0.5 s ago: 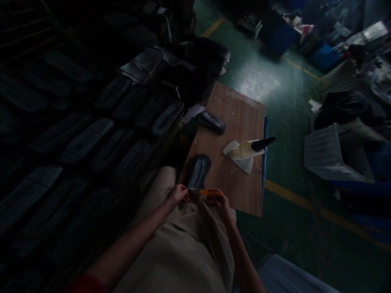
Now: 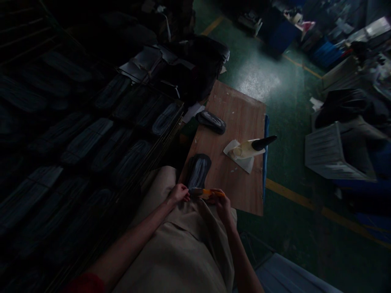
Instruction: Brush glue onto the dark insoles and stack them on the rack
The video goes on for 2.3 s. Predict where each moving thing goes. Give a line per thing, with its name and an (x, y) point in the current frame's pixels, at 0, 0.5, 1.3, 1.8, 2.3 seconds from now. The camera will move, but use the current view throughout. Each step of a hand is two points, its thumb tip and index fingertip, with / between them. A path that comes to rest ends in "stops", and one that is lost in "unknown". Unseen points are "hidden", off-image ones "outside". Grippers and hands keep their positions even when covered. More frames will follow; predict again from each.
orange-handled glue brush: (206, 193) (208, 195) (213, 168) (207, 176) (204, 194)
right hand: (213, 193)/(211, 191) (212, 197)/(211, 193) (215, 171)/(212, 168) (210, 180)/(206, 178) (210, 197)/(208, 194)

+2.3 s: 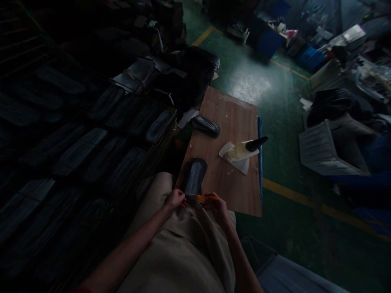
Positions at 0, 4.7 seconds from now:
orange-handled glue brush: (200, 198) (229, 177)
left hand: (183, 195)/(184, 195) (146, 108)/(144, 114)
right hand: (206, 201)/(204, 197) (232, 181)/(232, 179)

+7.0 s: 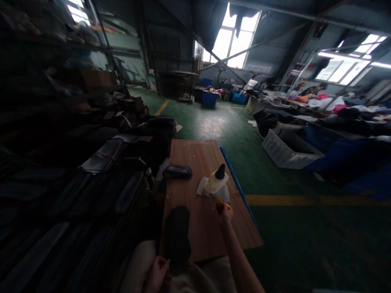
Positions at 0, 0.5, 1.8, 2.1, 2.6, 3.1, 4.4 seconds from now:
orange-handled glue brush: (220, 203) (196, 215) (187, 216) (186, 238) (182, 241) (184, 212) (181, 255)
left hand: (176, 252)/(166, 262) (171, 251)/(168, 257) (171, 252)/(169, 257) (171, 253)/(169, 257) (169, 254)/(168, 258) stops
right hand: (224, 200)/(222, 201) (196, 218)/(194, 214) (188, 220)/(184, 218) (189, 244)/(185, 242) (185, 242)/(182, 241) (184, 216)/(180, 214) (185, 262)/(180, 258)

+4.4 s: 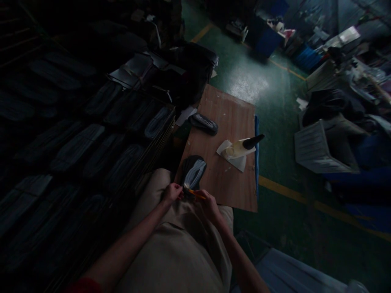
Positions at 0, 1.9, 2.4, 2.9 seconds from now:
orange-handled glue brush: (195, 193) (214, 199) (219, 199) (224, 200)
right hand: (198, 199)/(194, 194) (223, 204)/(216, 199) unknown

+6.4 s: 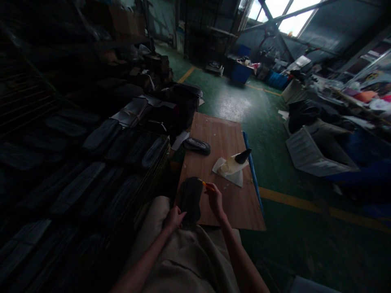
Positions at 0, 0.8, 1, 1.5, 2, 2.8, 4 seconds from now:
orange-handled glue brush: (208, 186) (202, 187) (199, 202) (194, 212) (203, 183) (197, 194) (209, 191)
right hand: (208, 189)/(205, 185) (203, 192)/(198, 190) (201, 207)/(197, 204) (198, 214)/(195, 212) (203, 186)/(199, 182) (199, 197)/(196, 195) (210, 192)/(207, 189)

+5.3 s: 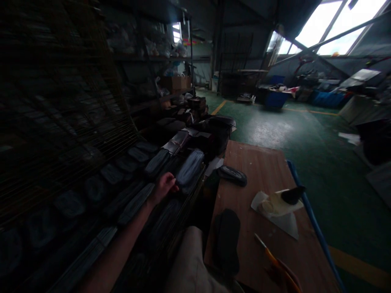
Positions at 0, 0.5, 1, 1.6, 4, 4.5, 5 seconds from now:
dark insole: (190, 168) (168, 164) stops
left hand: (177, 180)/(174, 181) (159, 174)/(155, 174) unknown

